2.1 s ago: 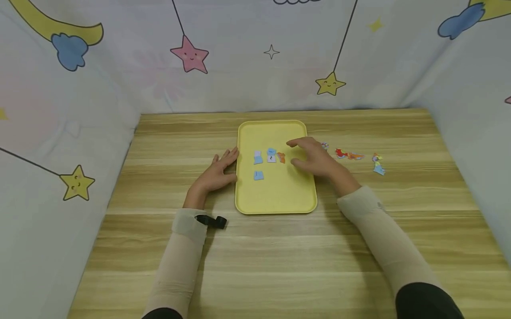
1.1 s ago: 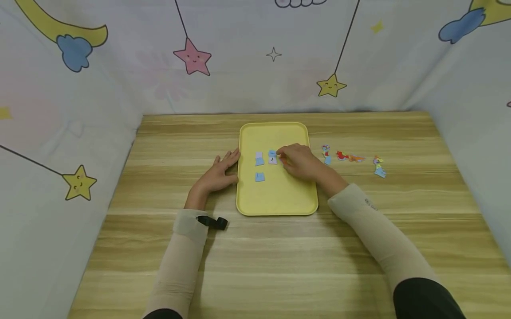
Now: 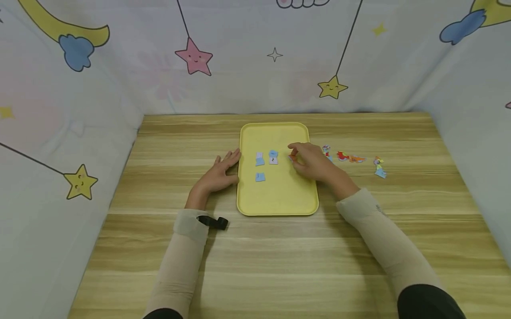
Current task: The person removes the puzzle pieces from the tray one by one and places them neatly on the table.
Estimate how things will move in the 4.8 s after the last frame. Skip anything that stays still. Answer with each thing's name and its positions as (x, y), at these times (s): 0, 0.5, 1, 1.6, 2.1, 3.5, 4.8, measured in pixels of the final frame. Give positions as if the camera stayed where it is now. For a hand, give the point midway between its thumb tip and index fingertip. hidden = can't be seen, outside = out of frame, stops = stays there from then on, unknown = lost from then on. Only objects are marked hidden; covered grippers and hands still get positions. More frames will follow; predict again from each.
orange puzzle piece: (294, 158) (300, 157) (310, 154) (324, 155) (328, 156) hidden hidden
right hand: (285, 154) (291, 153) (302, 155) (314, 156) (320, 158) (330, 162) (289, 158)

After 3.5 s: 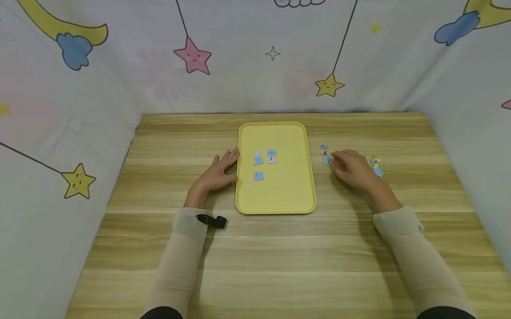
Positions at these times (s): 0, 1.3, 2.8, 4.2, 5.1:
blue and white puzzle piece with a dark mark: (271, 156) (271, 156) (272, 157) (283, 157) (298, 156)
right hand: (328, 161) (287, 157) (263, 157) (275, 156) (290, 154)

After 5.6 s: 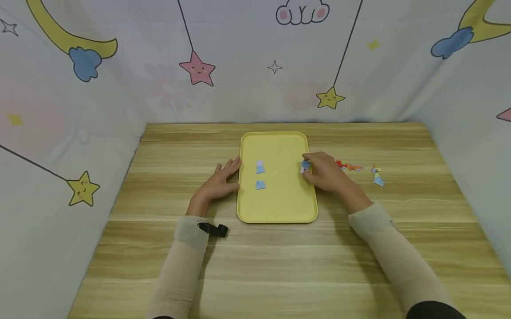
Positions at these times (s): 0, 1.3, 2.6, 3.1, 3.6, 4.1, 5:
blue and white puzzle piece with a dark mark: (305, 166) (334, 169) (347, 176) stops
right hand: (298, 165) (327, 167) (340, 173) (335, 169) (308, 167) (293, 169) (270, 176)

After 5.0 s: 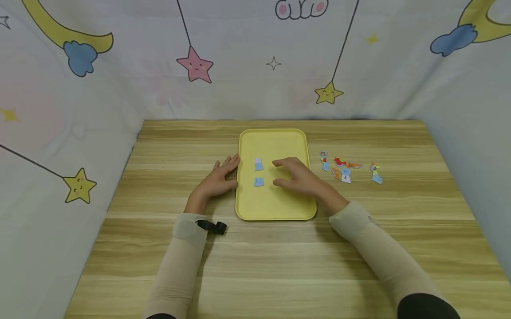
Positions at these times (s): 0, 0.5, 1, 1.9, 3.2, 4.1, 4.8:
small blue puzzle piece: (259, 182) (259, 182) (259, 182) (261, 185) (280, 183) (299, 174) (315, 172)
right hand: (270, 173) (260, 175) (254, 179) (254, 183) (274, 178) (293, 170) (310, 167)

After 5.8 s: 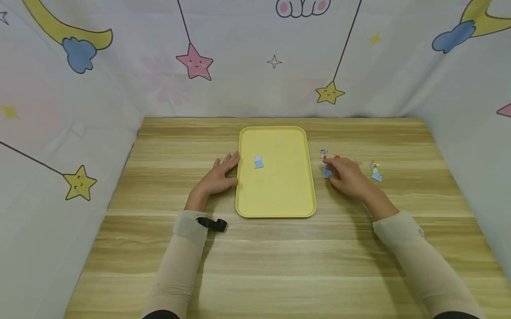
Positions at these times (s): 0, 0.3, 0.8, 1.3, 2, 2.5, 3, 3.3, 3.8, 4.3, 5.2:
right hand: (322, 168) (322, 167) (312, 165) (302, 164) (276, 172) (265, 173) (260, 172) (257, 172) (254, 170) (251, 172) (252, 173)

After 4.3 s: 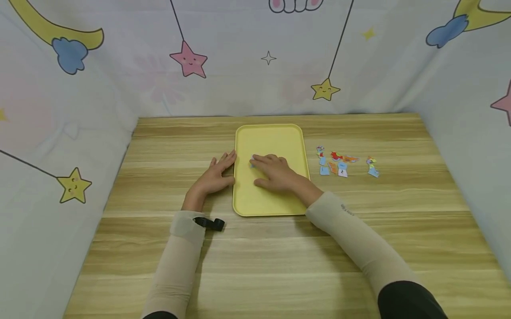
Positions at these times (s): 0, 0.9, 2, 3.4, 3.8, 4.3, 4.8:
blue and pale lilac puzzle piece: (252, 164) (254, 161) (256, 171) (269, 170) (274, 170) (281, 168) (290, 166)
right hand: (248, 170) (249, 171) (249, 172) (261, 170) (266, 170) (274, 168) (283, 165)

